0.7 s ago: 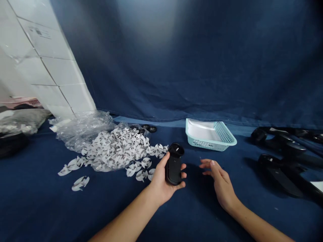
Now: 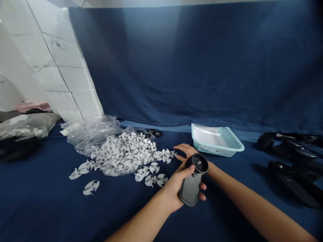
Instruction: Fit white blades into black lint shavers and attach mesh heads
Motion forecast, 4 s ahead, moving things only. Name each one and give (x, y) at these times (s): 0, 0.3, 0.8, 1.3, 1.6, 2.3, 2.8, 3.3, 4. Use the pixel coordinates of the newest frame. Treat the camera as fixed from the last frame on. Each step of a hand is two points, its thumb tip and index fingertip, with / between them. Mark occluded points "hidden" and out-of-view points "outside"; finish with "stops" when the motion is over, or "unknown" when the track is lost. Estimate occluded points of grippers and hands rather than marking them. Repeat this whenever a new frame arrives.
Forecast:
black lint shaver body: (192, 182) (196, 185) (195, 182) (201, 184) (201, 186) (200, 187) (201, 189) stops
white plastic blade: (173, 154) (179, 153) (224, 171) (226, 176) (224, 178) (219, 176) (218, 179) (220, 177) (222, 176)
left hand: (194, 165)/(197, 163) (198, 170)/(201, 166) (193, 163)/(198, 165) (204, 169)/(200, 160) (207, 172)/(201, 163) (202, 169)/(203, 166) (203, 171)/(204, 168) (204, 172)/(205, 168) (209, 174)/(204, 168)
right hand: (179, 157)/(174, 149) (178, 157)/(176, 152) (222, 179)/(223, 168) (222, 182)/(226, 172) (221, 184)/(221, 168) (223, 185)/(220, 171) (224, 184)/(221, 174) (226, 177)/(221, 171) (227, 185)/(227, 171)

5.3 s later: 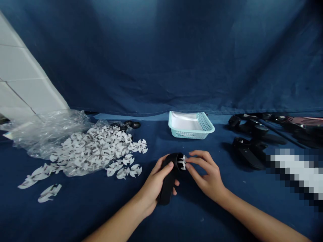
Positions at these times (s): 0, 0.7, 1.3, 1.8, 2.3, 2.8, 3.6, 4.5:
black lint shaver body: (169, 178) (168, 178) (169, 166) (170, 166) (168, 171) stops
left hand: (173, 161)/(173, 156) (173, 161)/(174, 156) (174, 167)/(168, 153) (176, 167)/(170, 154) (173, 163)/(168, 153) (174, 164)/(168, 153) (173, 165)/(168, 154) (174, 167)/(169, 156)
right hand: (190, 165)/(186, 162) (189, 166)/(186, 163) (188, 167)/(187, 167) (188, 167)/(190, 164) (190, 171)/(185, 170) (192, 167)/(186, 166) (191, 170)/(184, 161) (192, 169)/(186, 167)

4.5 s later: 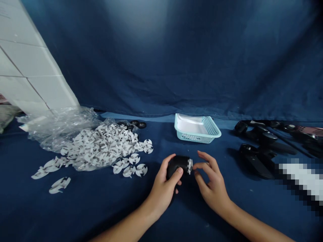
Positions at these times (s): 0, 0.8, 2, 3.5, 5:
right hand: (198, 172)/(193, 170) (199, 173)/(191, 171) (201, 171)/(191, 170) (198, 172)/(189, 166) (208, 166)/(199, 156)

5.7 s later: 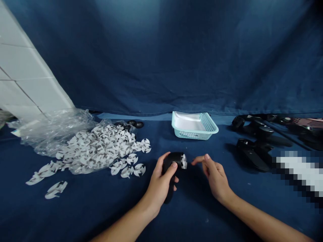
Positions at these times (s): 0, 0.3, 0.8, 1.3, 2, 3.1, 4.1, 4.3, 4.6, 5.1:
black lint shaver body: (171, 171) (170, 171) (170, 172) (171, 172) (171, 172) (171, 172) (182, 198) (181, 196) (153, 173) (149, 165)
white plastic blade: (184, 161) (184, 162) (184, 161) (184, 162) (184, 161) (184, 161) (198, 179) (199, 179) (161, 148) (154, 142)
black-rimmed mesh head: (139, 124) (139, 124) (139, 124) (139, 124) (139, 124) (139, 124) (139, 124) (139, 124) (138, 128) (148, 134)
left hand: (176, 162)/(170, 154) (176, 162)/(170, 154) (177, 162)/(170, 154) (177, 162)/(170, 154) (178, 162)/(171, 154) (177, 162)/(171, 154) (173, 168)/(201, 200) (170, 165)/(199, 196) (144, 149)/(173, 163) (139, 145)/(166, 155)
right hand: (206, 155)/(202, 176) (204, 164)/(198, 151) (209, 154)/(199, 154) (208, 158)/(197, 153) (205, 155)/(197, 166) (198, 169)/(190, 153) (157, 151)/(153, 147) (145, 148)/(142, 142) (127, 139)/(127, 137) unknown

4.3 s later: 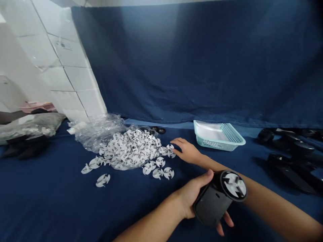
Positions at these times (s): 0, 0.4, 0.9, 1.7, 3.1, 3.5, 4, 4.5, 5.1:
black lint shaver body: (216, 200) (191, 173) (185, 166) (197, 175) (195, 174) (194, 178) (196, 168) (193, 174) (197, 162)
white plastic blade: (235, 186) (197, 151) (189, 145) hidden hidden hidden hidden hidden hidden
black-rimmed mesh head: (161, 131) (162, 133) (173, 139) (197, 151) (200, 159) (201, 162) (198, 152) (198, 159) (200, 152)
left hand: (202, 169)/(236, 203) (179, 151)/(211, 165) (174, 147)/(202, 158) (191, 154)/(207, 164) (191, 154)/(200, 161) (193, 155)/(205, 169) (194, 153)/(188, 148) (191, 154)/(200, 163) (201, 156)/(190, 145)
right hand: (174, 151)/(170, 145) (160, 141)/(159, 139) unknown

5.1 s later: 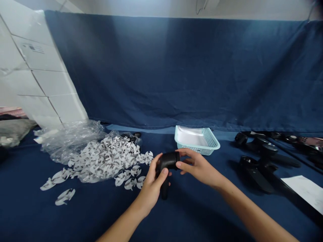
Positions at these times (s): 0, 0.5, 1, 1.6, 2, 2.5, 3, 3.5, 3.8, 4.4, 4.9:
black lint shaver body: (166, 172) (166, 177) (166, 173) (167, 172) (167, 173) (168, 173) (168, 173) (170, 180) (172, 179) (174, 178) (175, 179)
black-rimmed mesh head: (178, 159) (178, 162) (177, 158) (179, 161) (178, 160) (179, 161) (179, 160) (179, 160) (183, 164) (188, 170) (188, 167)
left hand: (167, 166)/(162, 154) (168, 166)/(166, 158) (168, 169)/(162, 156) (170, 171)/(164, 156) (169, 170)/(163, 157) (171, 172)/(163, 157) (170, 171)/(161, 156) (170, 170)/(168, 160) (176, 180)/(169, 159) (181, 191)/(171, 163) (178, 181)/(168, 159)
right hand: (177, 164)/(175, 152) (179, 172)/(174, 155) (179, 161)/(176, 148) (178, 166)/(175, 157) (178, 166)/(176, 153) (178, 162)/(176, 160) (179, 163)/(176, 161) (176, 164)/(174, 155) (180, 165)/(179, 160) (189, 166)/(183, 163) (192, 157)/(182, 162)

